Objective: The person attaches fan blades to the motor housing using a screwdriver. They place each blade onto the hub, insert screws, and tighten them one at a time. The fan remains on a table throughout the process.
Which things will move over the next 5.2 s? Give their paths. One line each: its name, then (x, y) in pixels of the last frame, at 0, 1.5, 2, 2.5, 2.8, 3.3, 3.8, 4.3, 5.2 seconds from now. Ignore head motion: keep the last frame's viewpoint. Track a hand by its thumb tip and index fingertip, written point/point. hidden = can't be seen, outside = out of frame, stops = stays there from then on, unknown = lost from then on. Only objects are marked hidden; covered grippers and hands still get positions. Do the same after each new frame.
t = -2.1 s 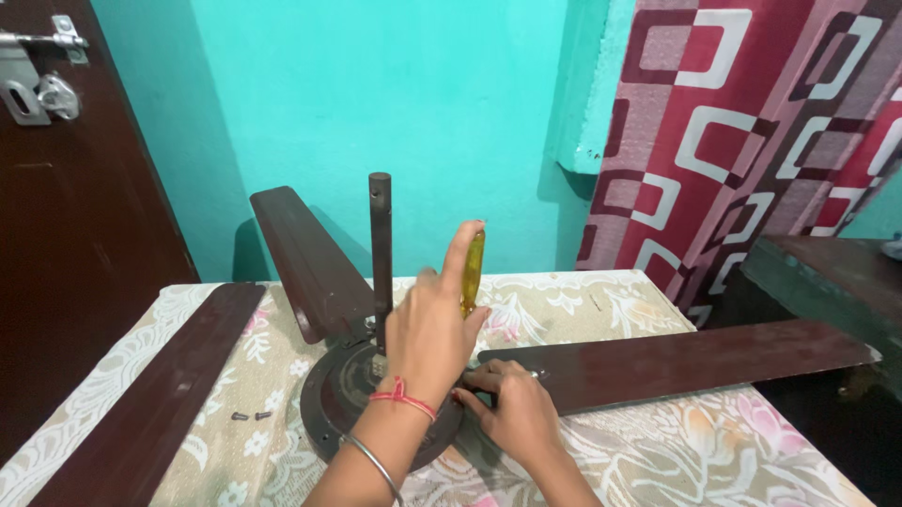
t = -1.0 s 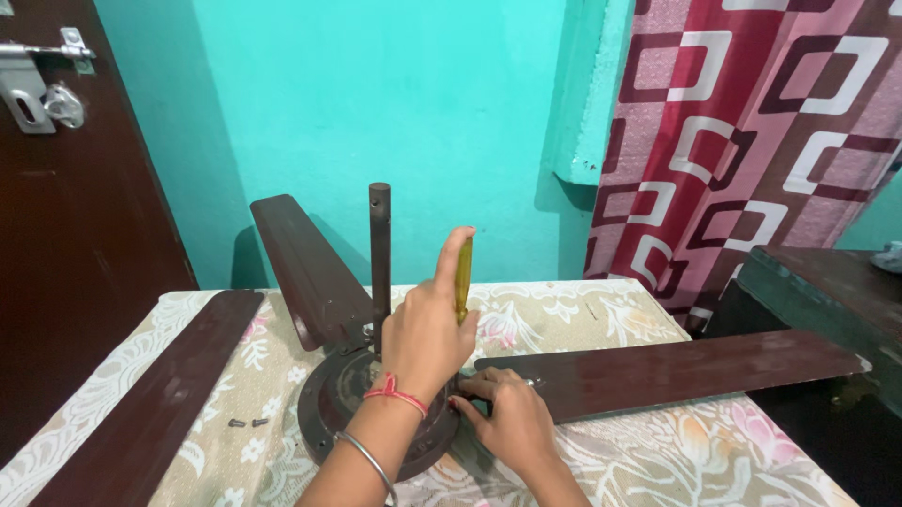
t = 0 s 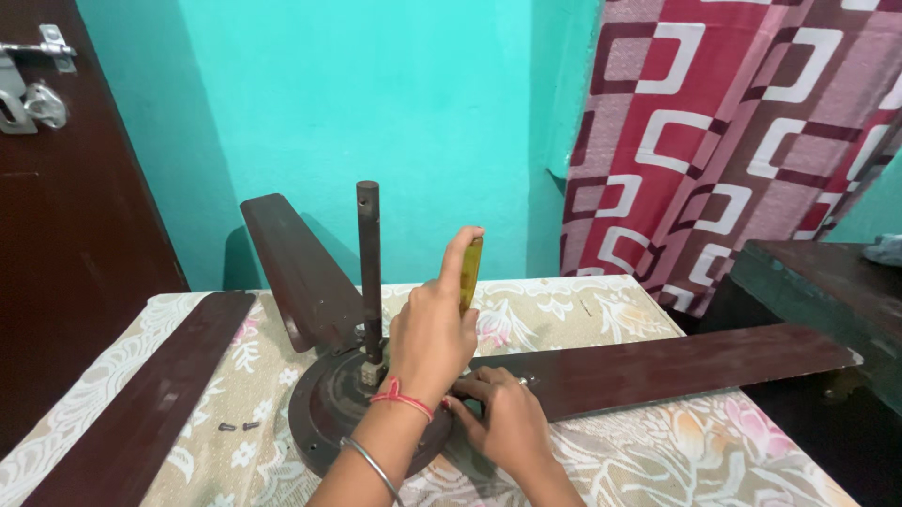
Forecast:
right hand: (450, 403)/(455, 390) (497, 393)/(501, 382) (512, 384)/(509, 376) (507, 388)/(509, 378) (507, 388)/(508, 380) (506, 388)/(505, 380) (506, 384)/(506, 380) (508, 387)/(510, 379) (510, 386)/(511, 374)

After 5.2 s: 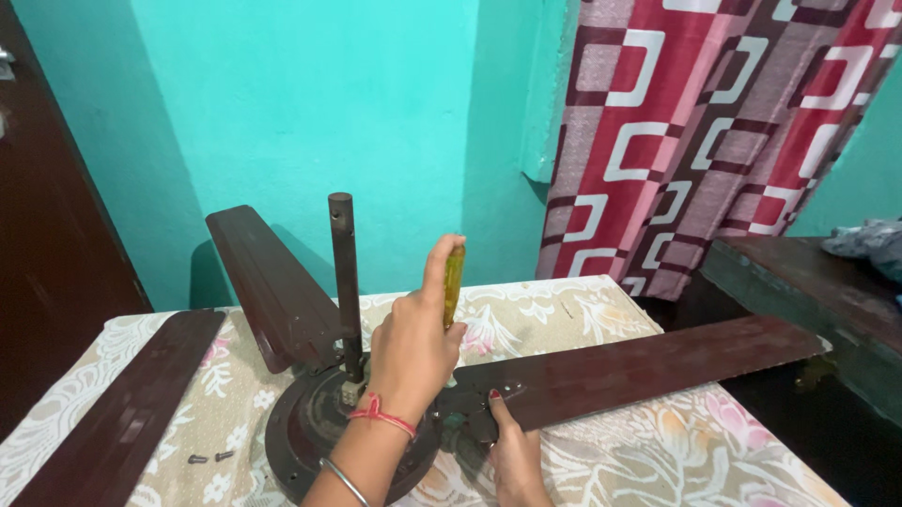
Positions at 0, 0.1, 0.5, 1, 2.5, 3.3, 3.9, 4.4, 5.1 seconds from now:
left hand: (461, 330)/(450, 234) (461, 328)/(451, 232) (463, 325)/(452, 235) (464, 329)/(456, 238) (457, 331)/(442, 237) (452, 328)/(439, 235) (453, 326)/(442, 234) (447, 334)/(439, 235) (441, 335)/(427, 236)

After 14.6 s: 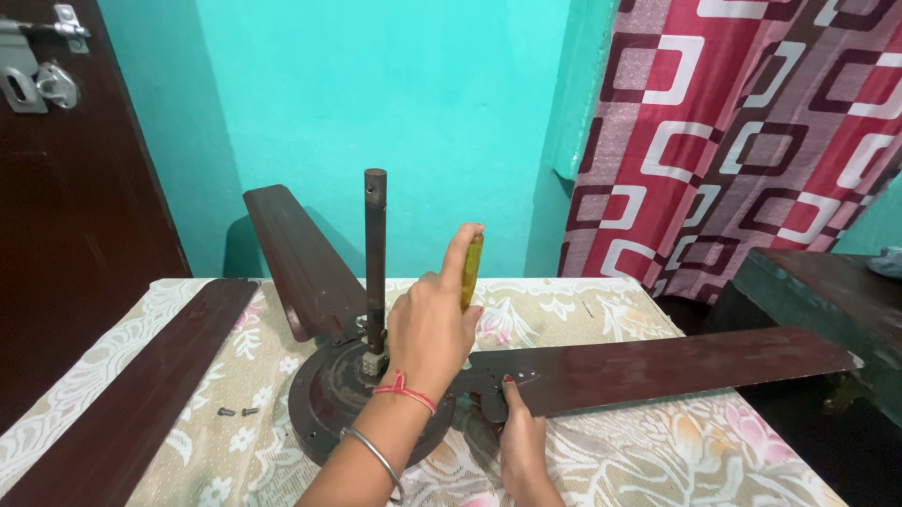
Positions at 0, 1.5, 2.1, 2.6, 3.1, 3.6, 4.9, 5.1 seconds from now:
left hand: (478, 313)/(471, 221) (472, 317)/(468, 221) (469, 314)/(464, 223) (481, 314)/(473, 223) (477, 312)/(462, 223) (467, 322)/(468, 225) (465, 309)/(458, 223) (460, 312)/(452, 221)

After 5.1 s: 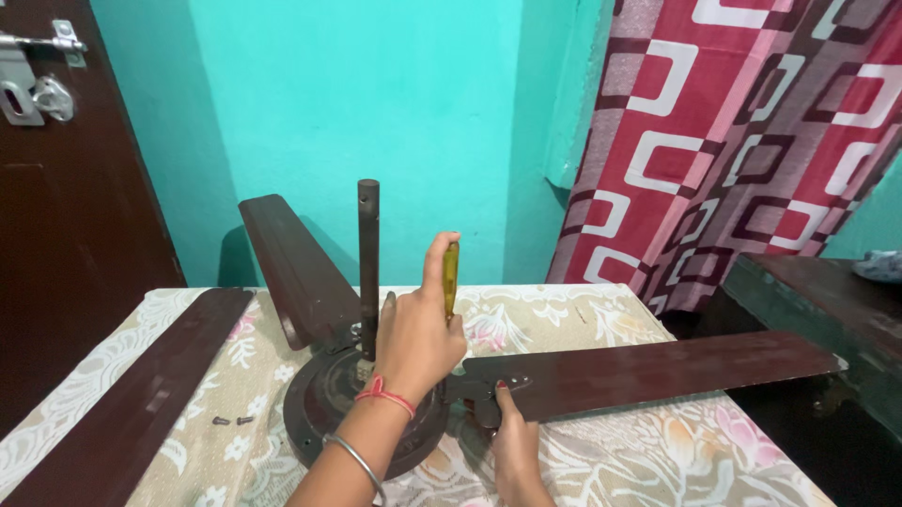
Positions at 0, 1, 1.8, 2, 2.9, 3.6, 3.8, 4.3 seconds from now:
yellow-handled screwdriver: (450, 290) (458, 288) (439, 294) (434, 308) outside stops
left hand: (454, 320)/(447, 230) (466, 324)/(460, 229) (451, 325)/(437, 230) (454, 333)/(432, 235) (348, 408)/(322, 366) (373, 435)/(313, 371) (377, 435)/(308, 377) (393, 421)/(320, 377)
right hand: (501, 384)/(490, 380) (501, 386)/(490, 389) (499, 387)/(498, 380) (498, 386)/(491, 380) (499, 388)/(498, 384) (485, 391)/(480, 396) (465, 402)/(467, 391) (451, 406)/(447, 385)

